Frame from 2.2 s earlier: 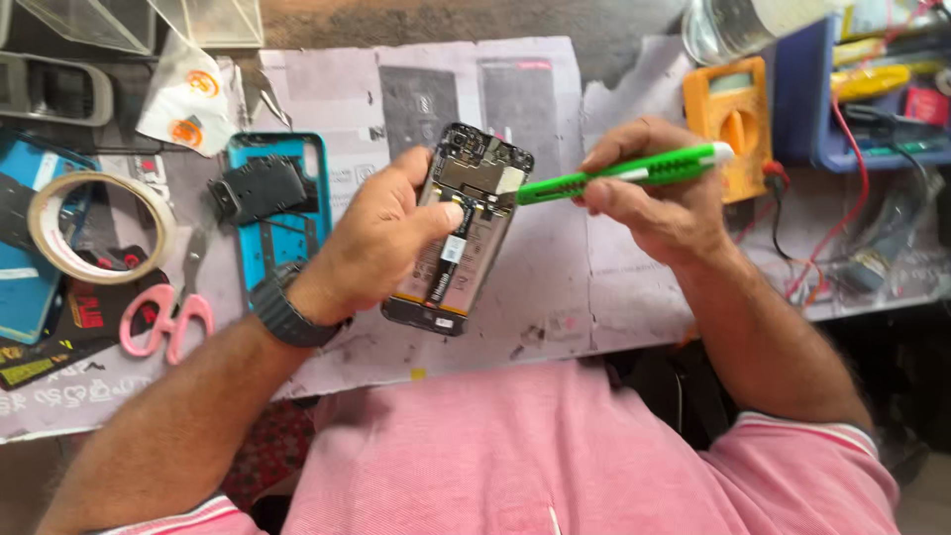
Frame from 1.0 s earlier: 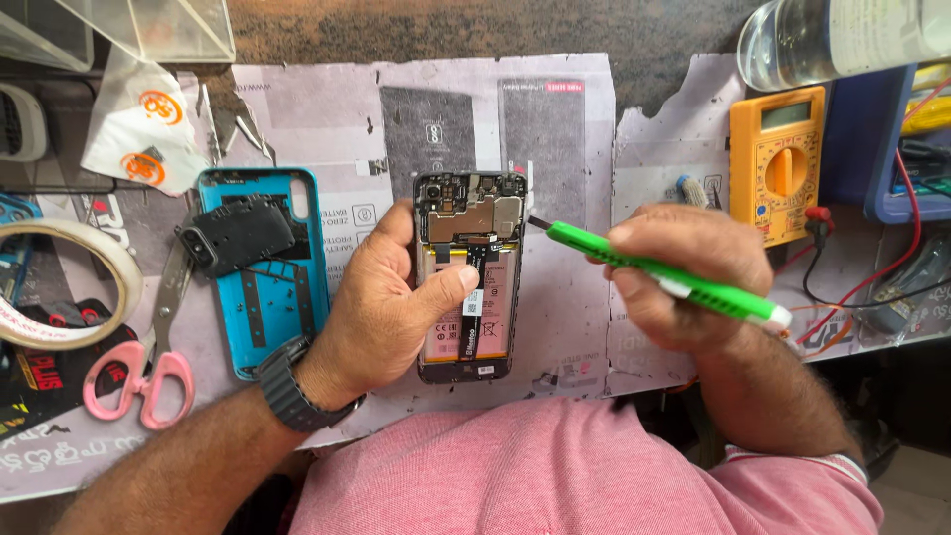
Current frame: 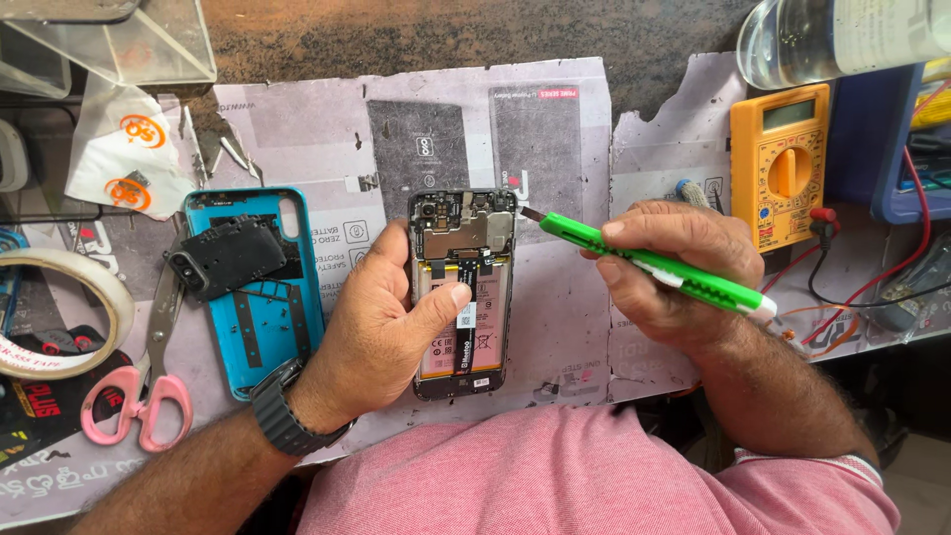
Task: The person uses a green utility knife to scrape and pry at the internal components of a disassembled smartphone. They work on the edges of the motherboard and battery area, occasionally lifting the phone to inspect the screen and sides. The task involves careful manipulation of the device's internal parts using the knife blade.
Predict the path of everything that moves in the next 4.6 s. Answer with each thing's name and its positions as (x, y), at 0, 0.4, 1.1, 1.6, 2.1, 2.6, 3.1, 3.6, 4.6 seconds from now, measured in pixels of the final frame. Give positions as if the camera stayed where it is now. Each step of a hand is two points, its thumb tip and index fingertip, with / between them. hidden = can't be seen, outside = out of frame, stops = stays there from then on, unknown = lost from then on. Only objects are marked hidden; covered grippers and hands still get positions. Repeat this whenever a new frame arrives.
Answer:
green utility knife: (649, 263) (632, 262) (623, 258) (610, 265) (602, 254) (603, 248) (602, 255) (595, 258) (645, 242)
left hand: (462, 290)/(464, 246) (463, 289)/(465, 238) (465, 291)/(463, 248) (467, 292)/(462, 246) (469, 293)/(464, 246) (469, 293)/(466, 242) (470, 294)/(466, 246) (474, 296)/(468, 245) (471, 309)/(482, 256)
right hand: (603, 252)/(614, 228) (587, 249)/(608, 227) (580, 251)/(602, 221) (568, 249)/(586, 223) (561, 251)/(578, 219) (566, 246)/(580, 217) (561, 246)/(574, 219) (555, 250)/(570, 221) (591, 257)/(604, 222)

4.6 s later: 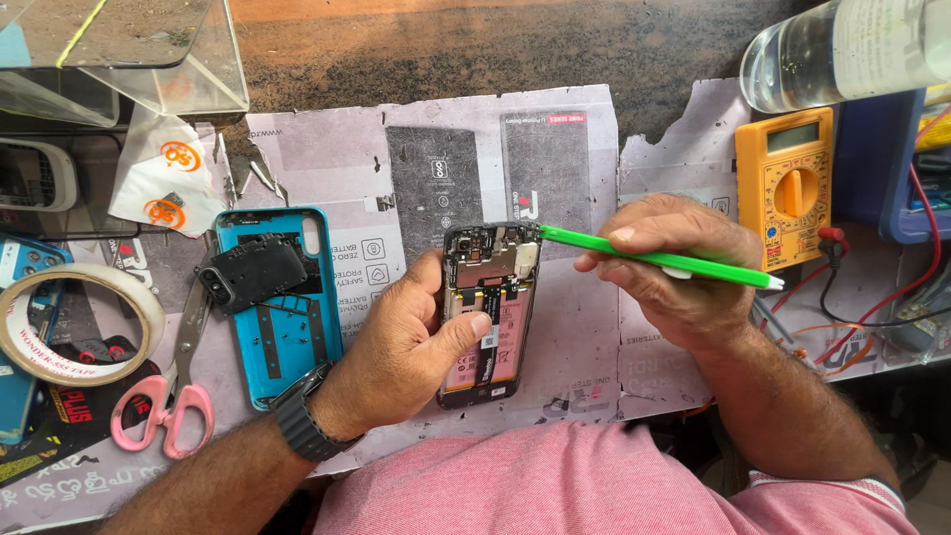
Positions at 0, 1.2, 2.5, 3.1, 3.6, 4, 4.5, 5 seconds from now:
green utility knife: (654, 257) (639, 251) (622, 290) (674, 268) (683, 284) (637, 282) (615, 257) (607, 242)
left hand: (483, 320)/(494, 269) (483, 325)/(489, 254) (454, 327)/(491, 255) (453, 325)/(485, 244) (454, 322)/(481, 242) (455, 324)/(481, 241) (453, 323)/(484, 251) (457, 325)/(484, 250)
right hand: (601, 271)/(613, 238) (592, 267)/(596, 237) (575, 302)/(582, 263) (621, 272)/(624, 251) (633, 283)/(627, 264) (591, 285)/(595, 260) (586, 279)/(580, 249) (590, 258)/(577, 236)

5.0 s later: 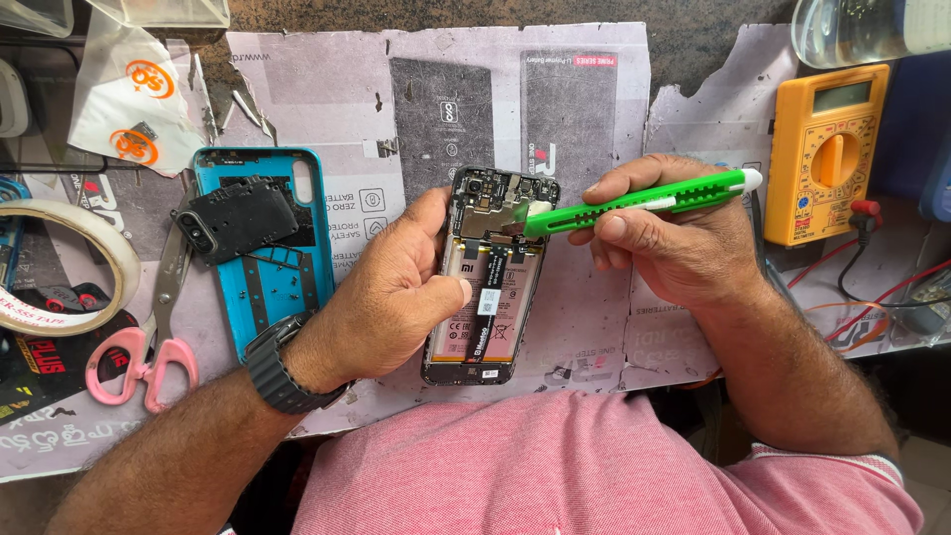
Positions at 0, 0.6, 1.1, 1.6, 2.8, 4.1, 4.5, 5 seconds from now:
green utility knife: (635, 204) (633, 307) (672, 231) (683, 227) (611, 272) (579, 313) (574, 317) (566, 321)
left hand: (466, 286)/(499, 206) (496, 308)/(502, 211) (507, 344)/(498, 204) (511, 349)/(502, 202) (515, 353)/(501, 200) (486, 289)/(493, 207) stops
right hand: (614, 221)/(602, 195) (629, 351)/(603, 323) (626, 266)/(625, 230) (638, 258)/(635, 229) (579, 289)/(576, 256) (566, 325)/(548, 298) (565, 340)/(540, 303) (564, 333)/(537, 310)

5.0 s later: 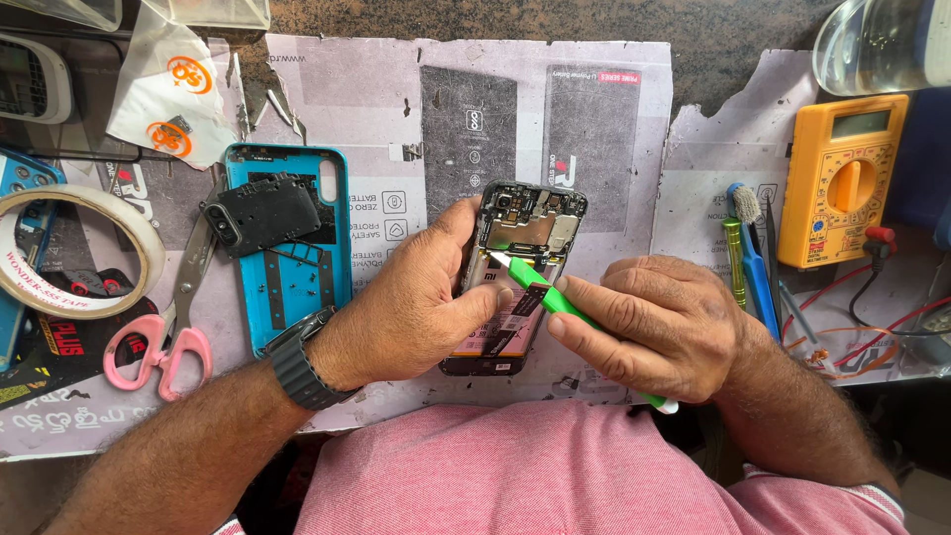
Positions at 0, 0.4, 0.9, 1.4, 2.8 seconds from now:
green utility knife: (585, 330) (598, 331) (725, 280) (702, 309) (729, 297)
left hand: (507, 290)/(516, 209) (509, 297)/(521, 224) (506, 313)/(524, 224) (513, 324)/(531, 225) (511, 315)/(527, 223)
right hand: (582, 342)/(558, 318) (580, 326)/(566, 310) (676, 274)/(677, 253) (658, 297)/(649, 285) (682, 288)/(675, 272)

